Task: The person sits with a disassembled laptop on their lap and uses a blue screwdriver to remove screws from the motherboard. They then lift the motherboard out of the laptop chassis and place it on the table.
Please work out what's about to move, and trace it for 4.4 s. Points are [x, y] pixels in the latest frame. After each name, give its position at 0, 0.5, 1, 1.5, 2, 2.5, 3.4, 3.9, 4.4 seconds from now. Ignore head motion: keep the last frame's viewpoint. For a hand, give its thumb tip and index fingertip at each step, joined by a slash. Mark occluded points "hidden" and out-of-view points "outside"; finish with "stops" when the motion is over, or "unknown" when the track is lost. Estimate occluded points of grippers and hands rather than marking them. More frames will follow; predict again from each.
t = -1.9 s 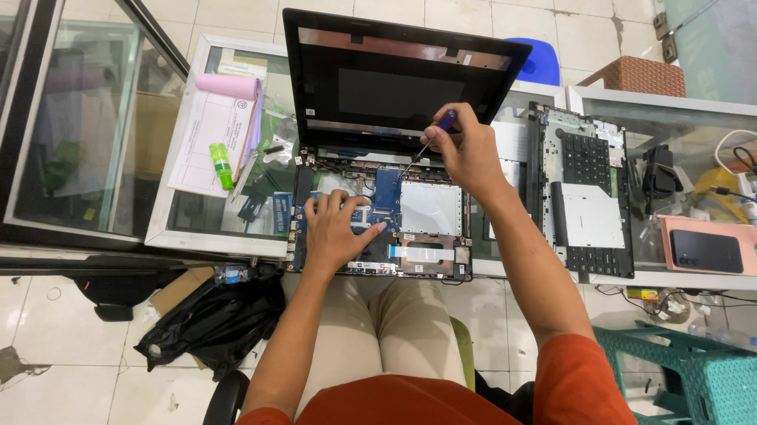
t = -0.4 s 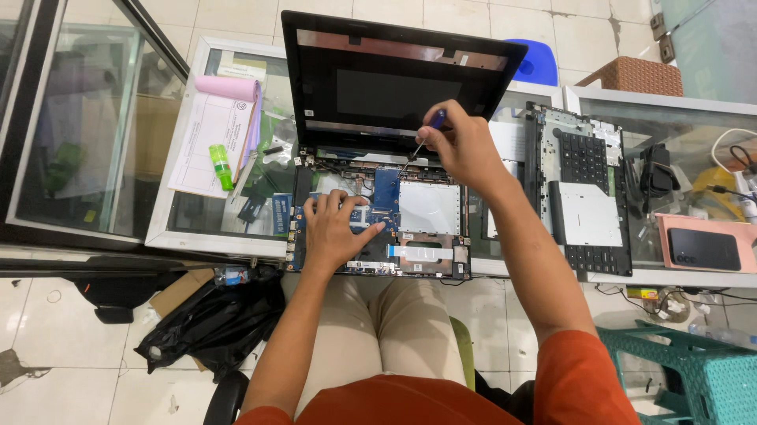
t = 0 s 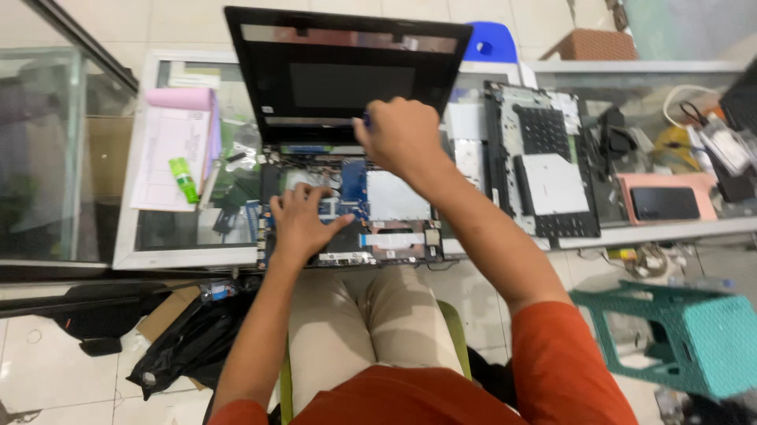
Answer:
blue-handled screwdriver: [365, 122] [367, 125] [368, 128] [371, 116] [405, 125] [528, 182] [467, 211] [459, 206] [459, 206]
left hand: [352, 220]/[328, 197] [369, 137]/[379, 129] [382, 134]/[381, 137] [383, 139]/[372, 133] [371, 168]/[366, 162] [450, 194]/[445, 191] [344, 217]/[318, 186] [320, 211]/[308, 198] [345, 233]/[307, 200]
right hand: [360, 123]/[380, 128] [380, 130]/[371, 121] [377, 131]/[366, 124] [367, 124]/[368, 103] [420, 110]/[417, 97] [532, 185]/[539, 191] [463, 220]/[473, 222] [401, 216]/[401, 209] [360, 190]/[367, 195]

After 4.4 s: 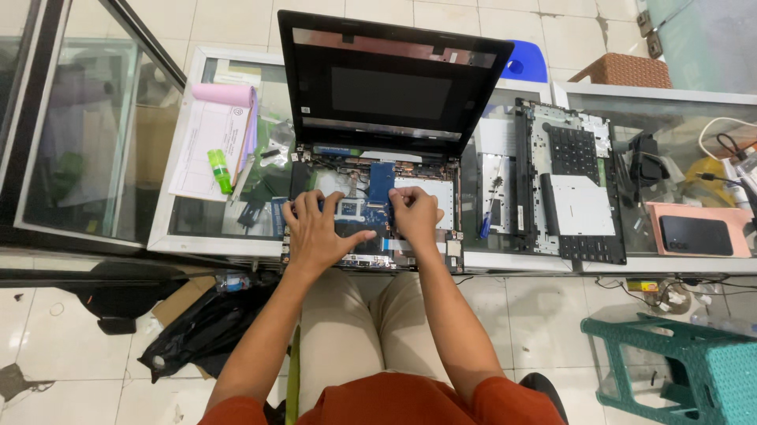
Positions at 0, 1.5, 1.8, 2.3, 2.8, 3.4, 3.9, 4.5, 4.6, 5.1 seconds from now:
left hand: [373, 234]/[339, 198] [365, 180]/[358, 183] [364, 180]/[357, 184] [364, 178]/[357, 185] [359, 187]/[352, 188] [301, 222]/[277, 213] [307, 238]/[295, 219] [302, 233]/[292, 215] [301, 234]/[292, 215] [380, 291]/[336, 200]
right hand: [390, 193]/[396, 199] [382, 196]/[396, 191] [383, 195]/[396, 191] [384, 194]/[396, 189] [384, 195]/[396, 191] [391, 268]/[378, 225] [411, 266]/[395, 234] [381, 225]/[371, 211] [387, 213]/[374, 204] [382, 203]/[366, 192]

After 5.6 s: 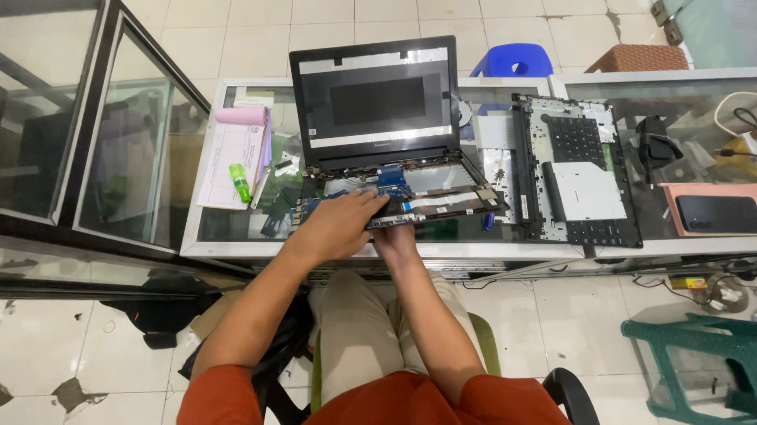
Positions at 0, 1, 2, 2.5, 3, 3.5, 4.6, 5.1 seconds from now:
blue motherboard: [384, 191] [384, 191] [384, 191] [384, 191] [384, 191] [384, 191] [384, 191] [366, 211]
left hand: [366, 234]/[384, 198] [363, 185]/[381, 168] [363, 192]/[382, 173] [365, 193]/[381, 177] [362, 214]/[385, 190] [361, 271]/[384, 228] [395, 268]/[381, 209] [356, 203]/[343, 197]
right hand: [385, 197]/[380, 187] [379, 180]/[380, 186] [382, 185]/[379, 188] [364, 195]/[359, 197] [407, 223]/[408, 207] [464, 262]/[472, 252] [461, 246]/[478, 234] [398, 203]/[407, 196]

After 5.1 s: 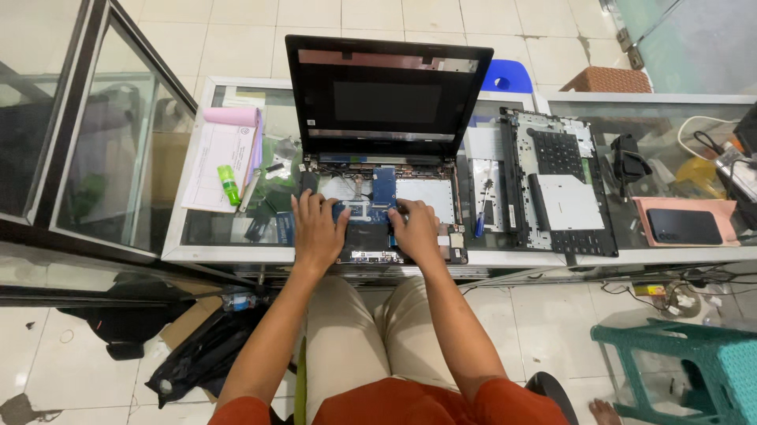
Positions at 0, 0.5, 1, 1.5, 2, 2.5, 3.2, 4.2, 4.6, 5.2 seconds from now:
left hand: [349, 210]/[335, 204] [331, 205]/[329, 197] [303, 220]/[298, 220] [302, 221]/[297, 215] [303, 221]/[299, 214] [302, 221]/[299, 215] [301, 219]/[299, 214] [308, 237]/[302, 223] [307, 236]/[302, 223] [402, 251]/[395, 235]
right hand: [391, 211]/[398, 204] [394, 212]/[397, 207] [400, 213]/[399, 204] [390, 253]/[391, 244] [386, 243]/[391, 243] [389, 241]/[389, 244] [403, 248]/[400, 235] [405, 247]/[410, 235] [406, 246]/[410, 234] [420, 254]/[420, 236]

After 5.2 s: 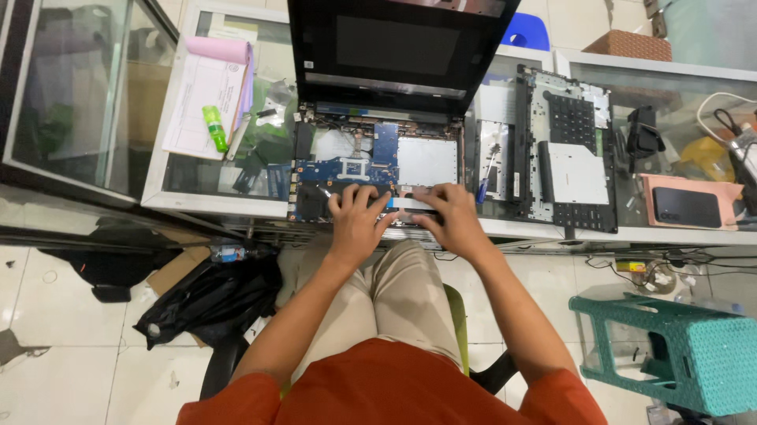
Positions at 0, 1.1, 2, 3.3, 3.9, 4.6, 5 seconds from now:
blue motherboard: [352, 176] [352, 178] [346, 177] [348, 184] [336, 170] [319, 146] [262, 146]
left hand: [396, 215]/[389, 198] [324, 170]/[315, 161] [254, 180]/[266, 156] [306, 171]/[290, 176] [271, 170]/[281, 183] [251, 162]/[267, 161] [207, 187]/[234, 183]
right hand: [414, 220]/[416, 200] [393, 167]/[397, 159] [397, 162]/[401, 155] [385, 232]/[380, 231] [408, 207]/[406, 191] [383, 228]/[395, 191] [383, 222]/[384, 198]

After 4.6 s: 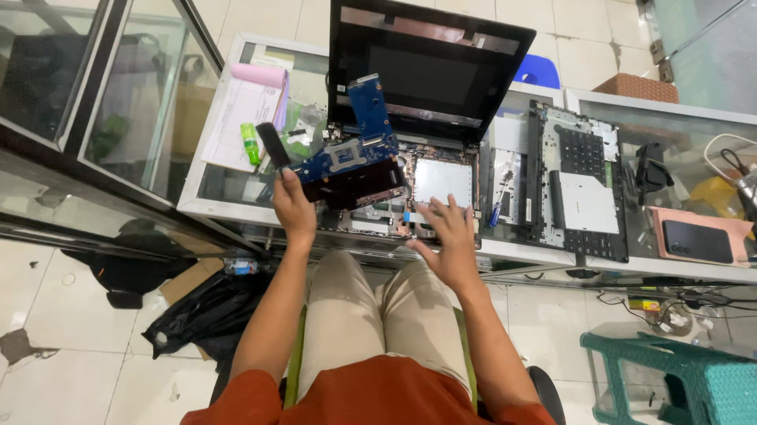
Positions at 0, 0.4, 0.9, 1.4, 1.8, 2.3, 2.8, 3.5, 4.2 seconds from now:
blue motherboard: [348, 164] [297, 161] [258, 193] [329, 231] [404, 229] [388, 218] [388, 219] [400, 220] [388, 224]
left hand: [286, 175]/[298, 176] [245, 195]/[268, 194] [208, 226]/[228, 222] [286, 237]/[303, 241] [389, 237]/[390, 262] [412, 259]/[422, 259] [423, 254]/[421, 261] [378, 260]/[364, 271] [376, 239]/[379, 240]
right hand: [404, 243]/[417, 208] [403, 238]/[405, 215] [417, 220]/[420, 198] [424, 210]/[426, 190] [444, 196]/[435, 183] [440, 202]/[438, 202] [451, 226]/[454, 224] [455, 223]/[463, 211] [453, 224]/[465, 205]

